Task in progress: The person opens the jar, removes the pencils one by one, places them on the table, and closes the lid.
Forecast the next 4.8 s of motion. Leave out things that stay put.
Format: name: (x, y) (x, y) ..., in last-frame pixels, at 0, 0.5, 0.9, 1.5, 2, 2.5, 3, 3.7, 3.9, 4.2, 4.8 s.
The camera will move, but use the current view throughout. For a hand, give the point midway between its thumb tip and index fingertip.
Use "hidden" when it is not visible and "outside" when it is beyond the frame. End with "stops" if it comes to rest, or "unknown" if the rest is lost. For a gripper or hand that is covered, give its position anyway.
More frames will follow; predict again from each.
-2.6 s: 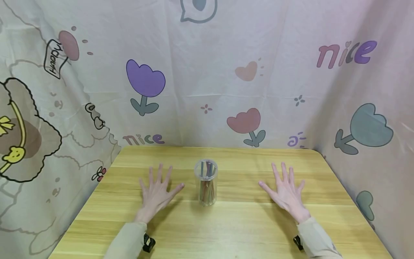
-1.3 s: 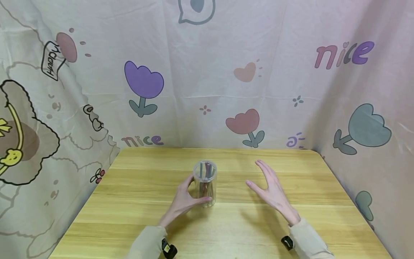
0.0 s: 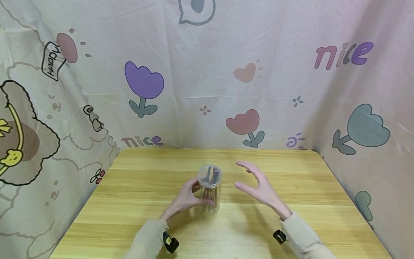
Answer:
right hand: (231, 175) (218, 176) (210, 177) (205, 179) stops

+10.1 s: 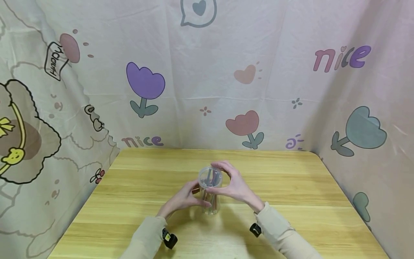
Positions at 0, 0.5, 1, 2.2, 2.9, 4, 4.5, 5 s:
clear round jar lid: (210, 177) (210, 177) (211, 175) (233, 179) (238, 199) (236, 213) stops
right hand: (203, 179) (205, 179) (206, 176) (227, 179) (233, 200) (231, 216) stops

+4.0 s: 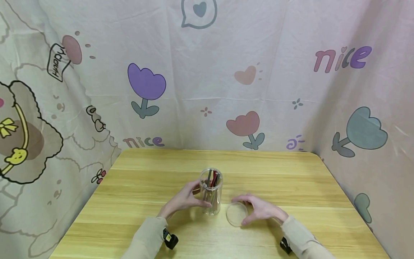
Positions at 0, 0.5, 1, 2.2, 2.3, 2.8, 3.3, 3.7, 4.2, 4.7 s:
right hand: (231, 216) (229, 217) (229, 217) (228, 177) (226, 173) (213, 172) (210, 175) (209, 177) (208, 176) (209, 169)

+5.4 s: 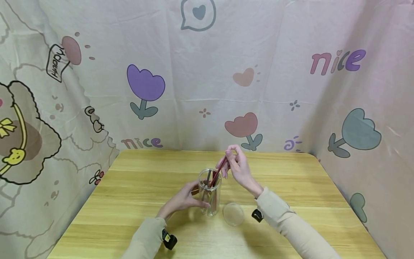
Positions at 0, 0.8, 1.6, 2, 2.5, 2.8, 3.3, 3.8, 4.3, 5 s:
red pencil with eraser: (216, 176) (227, 162) (247, 145) (248, 155) (252, 170) (253, 175) (252, 183) (252, 189) (250, 191) (248, 194)
right hand: (220, 154) (229, 143) (246, 128) (243, 136) (244, 152) (245, 158) (244, 166) (245, 173) (243, 177) (241, 180)

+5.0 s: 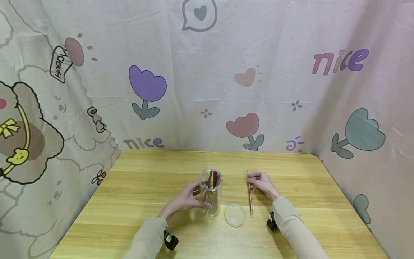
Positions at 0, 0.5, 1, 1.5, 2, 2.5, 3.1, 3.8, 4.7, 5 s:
right hand: (242, 181) (242, 181) (242, 182) (242, 183) (242, 183) (242, 181) (242, 176) (230, 169) (217, 169) (215, 173)

